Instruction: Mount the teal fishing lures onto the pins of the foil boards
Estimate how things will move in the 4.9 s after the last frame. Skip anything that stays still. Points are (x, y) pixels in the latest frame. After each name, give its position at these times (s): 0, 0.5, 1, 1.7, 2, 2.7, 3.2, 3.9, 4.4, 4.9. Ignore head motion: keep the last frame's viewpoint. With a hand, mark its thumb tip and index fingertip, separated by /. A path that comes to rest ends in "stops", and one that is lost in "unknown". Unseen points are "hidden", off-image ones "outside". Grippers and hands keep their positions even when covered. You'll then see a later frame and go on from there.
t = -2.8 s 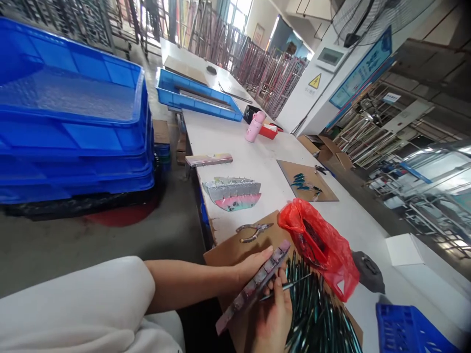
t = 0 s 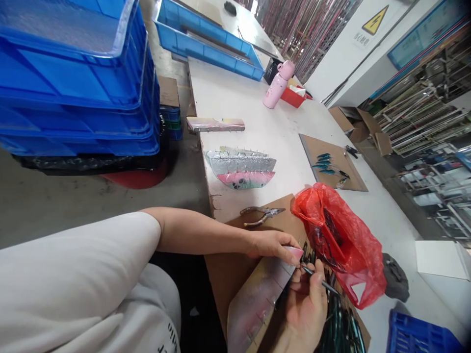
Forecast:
pink foil board with pins: (261, 299) (261, 299) (260, 298) (260, 299) (260, 299) (259, 303) (258, 302) (257, 301) (256, 302) (260, 289)
teal fishing lure: (320, 280) (318, 276) (316, 274) (320, 277) (318, 274) (325, 280) (325, 281) (323, 285) (322, 283) (321, 257)
left hand: (302, 268)/(301, 256) (302, 267)/(301, 256) (302, 267)/(299, 255) (300, 267)/(298, 257) (299, 267)/(298, 256) (300, 265)/(298, 258) (304, 266)/(303, 261) (298, 269)/(297, 259) (299, 271)/(298, 263) (301, 245)/(295, 243)
right hand: (317, 274)/(320, 264) (316, 271)/(316, 262) (315, 269)/(315, 260) (313, 269)/(316, 262) (311, 268)/(313, 260) (309, 267)/(317, 262) (320, 279)/(325, 268) (317, 278)/(318, 268) (315, 275)/(316, 266) (296, 283)/(300, 278)

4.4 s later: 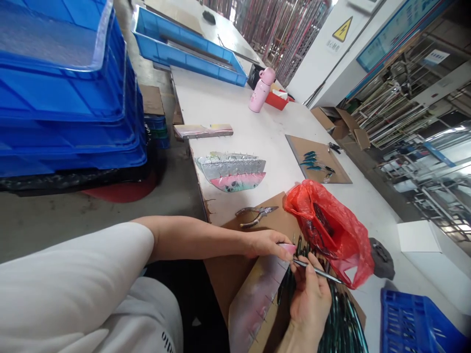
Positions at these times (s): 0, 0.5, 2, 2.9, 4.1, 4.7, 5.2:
pink foil board with pins: (258, 296) (261, 284) stops
teal fishing lure: (317, 271) (313, 246) (314, 247) (314, 248) (310, 245) stops
left hand: (294, 261)/(294, 255) (294, 237)/(289, 237) (294, 232)/(292, 237) (295, 232)/(292, 237) (293, 233)/(291, 237) (294, 235)/(291, 236) (292, 230)/(289, 234)
right hand: (310, 264)/(311, 256) (294, 274)/(298, 270) (302, 262)/(305, 255) (302, 265)/(305, 255) (302, 262)/(313, 253) (301, 258)/(310, 251) (304, 281)/(309, 275)

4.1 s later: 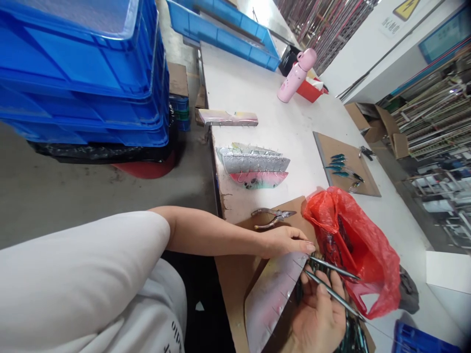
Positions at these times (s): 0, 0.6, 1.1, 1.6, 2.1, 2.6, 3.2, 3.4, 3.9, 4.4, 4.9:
teal fishing lure: (333, 293) (331, 290) (332, 286) (331, 284) (332, 287) (334, 291) (333, 290) (332, 290) stops
teal fishing lure: hidden hidden hidden hidden (339, 335) (323, 302) (322, 301) (321, 300) (323, 303) (328, 307) (329, 309)
right hand: (321, 283)/(334, 274) (320, 278)/(330, 271) (318, 301)/(322, 293) (304, 286)/(300, 288) (327, 320)/(332, 311) (319, 294)/(316, 287) (319, 293)/(315, 285) (318, 292)/(313, 285) (317, 293)/(313, 286) (311, 291)/(316, 290) (309, 287)/(310, 287)

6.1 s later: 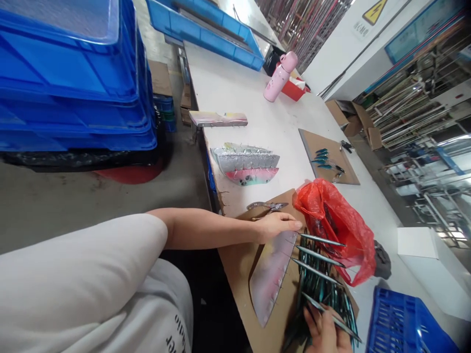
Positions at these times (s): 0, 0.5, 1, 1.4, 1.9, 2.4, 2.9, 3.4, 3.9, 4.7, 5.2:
teal fishing lure: (333, 318) (310, 294) (309, 292) (317, 299) (309, 288) (305, 283) (316, 292) (317, 297) (309, 286) stops
right hand: (320, 309)/(321, 305) (307, 293)/(313, 287) (306, 291)/(311, 286) (308, 293)/(317, 288) (304, 287)/(307, 280) (302, 284)/(302, 276) (304, 288)/(312, 281) (303, 291)/(312, 283) (302, 286)/(304, 279) stops

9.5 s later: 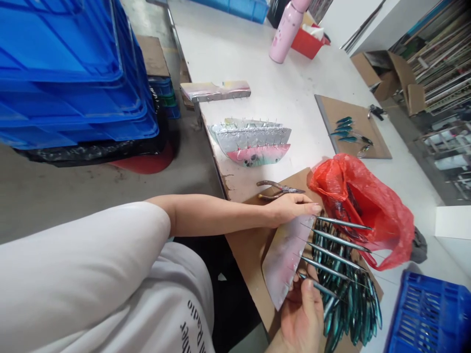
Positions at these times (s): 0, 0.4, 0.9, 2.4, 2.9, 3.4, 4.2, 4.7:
teal fishing lure: hidden hidden hidden hidden hidden (337, 349) (318, 307) (323, 314)
right hand: (308, 281)/(309, 272) (308, 282)/(307, 274) (308, 281)/(309, 272) (307, 288)/(308, 274) (318, 334)/(327, 317) (331, 346)/(332, 330) (314, 305)/(318, 296) (312, 305)/(323, 299)

